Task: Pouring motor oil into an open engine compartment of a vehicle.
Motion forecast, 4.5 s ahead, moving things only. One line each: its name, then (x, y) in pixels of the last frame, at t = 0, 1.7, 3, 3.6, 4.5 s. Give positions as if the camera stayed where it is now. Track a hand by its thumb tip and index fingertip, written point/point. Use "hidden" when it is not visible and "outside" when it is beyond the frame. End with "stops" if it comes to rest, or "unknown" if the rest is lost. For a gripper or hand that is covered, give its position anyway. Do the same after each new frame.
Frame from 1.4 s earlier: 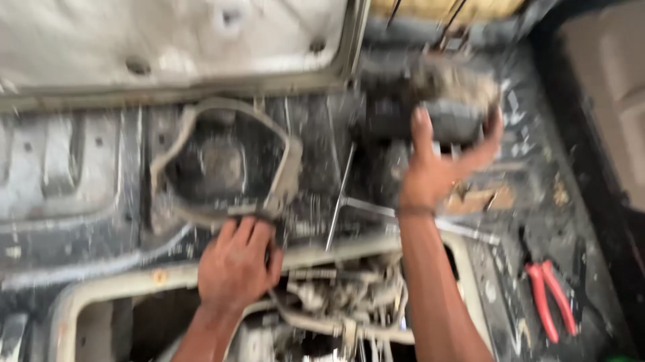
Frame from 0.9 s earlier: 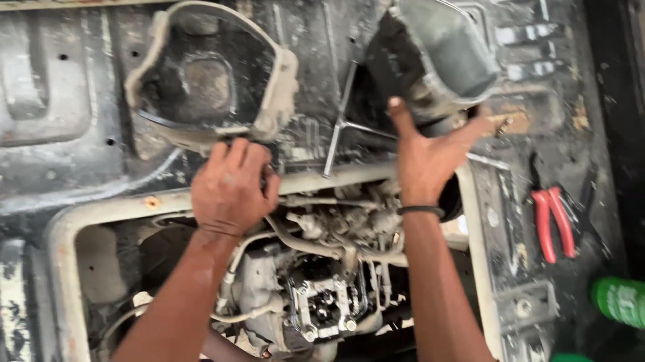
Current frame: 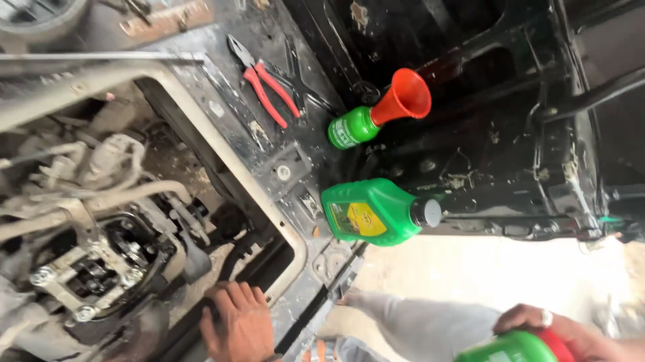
left hand: (202, 314)/(199, 302) outside outside outside outside
right hand: (527, 358)/(506, 340) (235, 342)/(233, 327) (163, 280)/(174, 260) (174, 273)/(169, 260) (160, 303)/(171, 288)

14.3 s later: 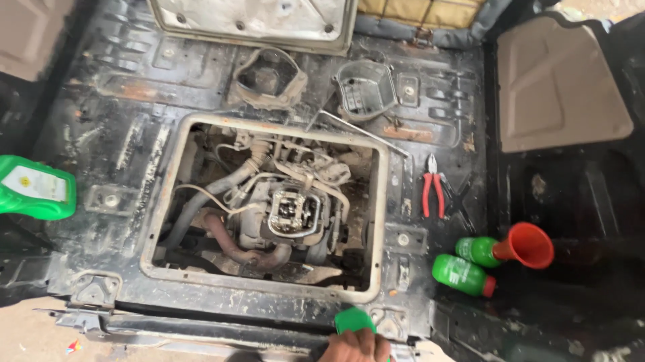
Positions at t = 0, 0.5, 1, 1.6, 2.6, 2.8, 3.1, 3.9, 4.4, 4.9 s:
green motor oil bottle with yellow label: (355, 324) (356, 330) (350, 328) (342, 327) (348, 334) (353, 330) (370, 305) (256, 195) (225, 229) (261, 291)
black oil bottle cap: hidden hidden hidden hidden hidden (337, 305) (446, 282) hidden hidden hidden
left hand: (372, 348)/(358, 344) (365, 356)/(347, 331) (346, 348)/(339, 351) (305, 331)/(302, 324) (299, 350)/(291, 336) (323, 347)/(315, 323) (309, 315)/(294, 286) (238, 245)/(180, 183) (194, 253)/(189, 221) (239, 316)/(230, 285)

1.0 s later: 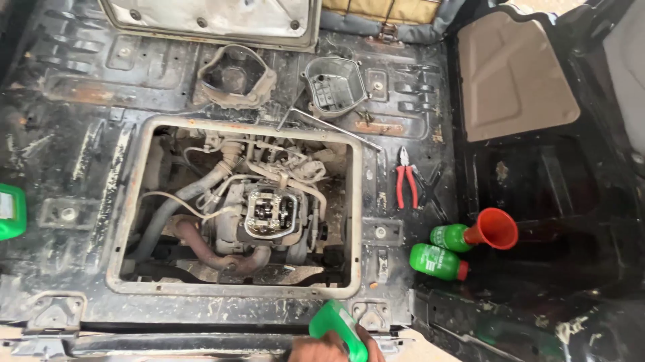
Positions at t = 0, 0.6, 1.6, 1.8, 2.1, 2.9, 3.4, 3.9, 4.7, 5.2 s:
green motor oil bottle with yellow label: (338, 330) (329, 330) (336, 336) (341, 333) (357, 307) (239, 202) (208, 237) (247, 299) (236, 342) outside
black oil bottle cap: hidden hidden hidden (325, 308) (430, 281) hidden hidden hidden hidden hidden
left hand: (334, 350)/(327, 353) (292, 336)/(289, 328) (287, 355)/(278, 342) (311, 351)/(303, 328) (296, 321)/(280, 292) (222, 254)/(158, 192) (176, 265)/(169, 230) (224, 325)/(214, 293) (225, 317)/(260, 321) (214, 332)/(253, 330)

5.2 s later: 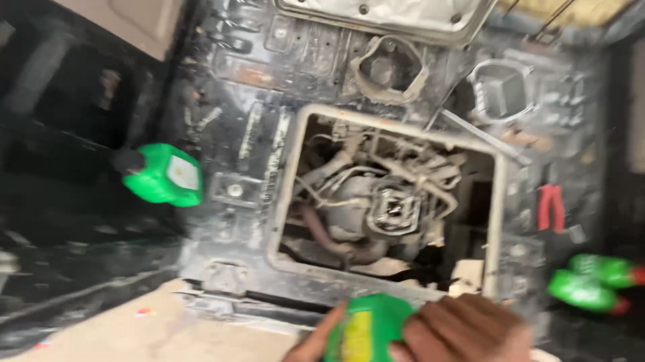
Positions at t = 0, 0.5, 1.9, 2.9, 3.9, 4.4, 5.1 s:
green motor oil bottle with yellow label: (368, 330) (324, 277) (332, 306) (377, 306) (382, 300) (383, 305) (393, 306)
black oil bottle cap: hidden (339, 262) (387, 353) (468, 280) (515, 263) stops
red-handled pliers: (549, 199) (549, 199) (549, 199) (549, 199) (539, 204) (515, 326) (553, 304)
left hand: (308, 295)/(337, 297) (344, 315)/(306, 255) (340, 342)/(350, 298) (376, 339)/(363, 283) (385, 331)/(361, 282) (383, 331)/(364, 291) (393, 334)/(369, 296)
right hand: (394, 314)/(423, 315) (322, 251)/(347, 253) (368, 346)/(372, 360) (445, 275)/(448, 268) (533, 199)/(522, 206) (470, 306)/(462, 303) (531, 291)/(520, 290)

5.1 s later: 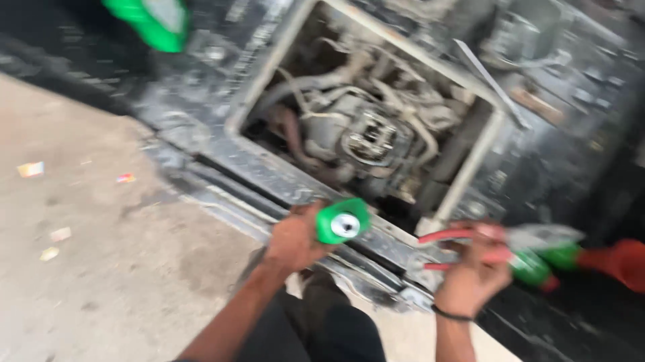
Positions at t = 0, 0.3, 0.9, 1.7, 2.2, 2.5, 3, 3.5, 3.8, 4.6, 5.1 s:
green motor oil bottle with yellow label: (343, 221) (339, 218) (342, 225) (340, 224) (339, 223) (332, 226) (342, 230) (339, 227) (358, 230) (427, 198) (418, 161)
red-handled pliers: (494, 244) (453, 277) (466, 262) (459, 261) stops
left hand: (333, 246)/(323, 204) (329, 241)/(325, 200) (337, 252)/(333, 194) (334, 252)/(342, 203) (329, 250)/(341, 201) (330, 249)/(336, 203) (332, 252)/(337, 205) (326, 254)/(338, 205) (356, 256)/(355, 203) (337, 175)/(330, 170) (339, 162)/(333, 165)
right hand: (479, 234)/(470, 234) (454, 262)/(453, 274) (454, 258)/(460, 259) (353, 258)/(344, 239) (341, 240)/(344, 233) (346, 238)/(335, 219) (346, 226)/(338, 215) (356, 242)/(372, 212) (327, 241)/(383, 213) (395, 215)/(464, 183) (396, 185)/(452, 146)

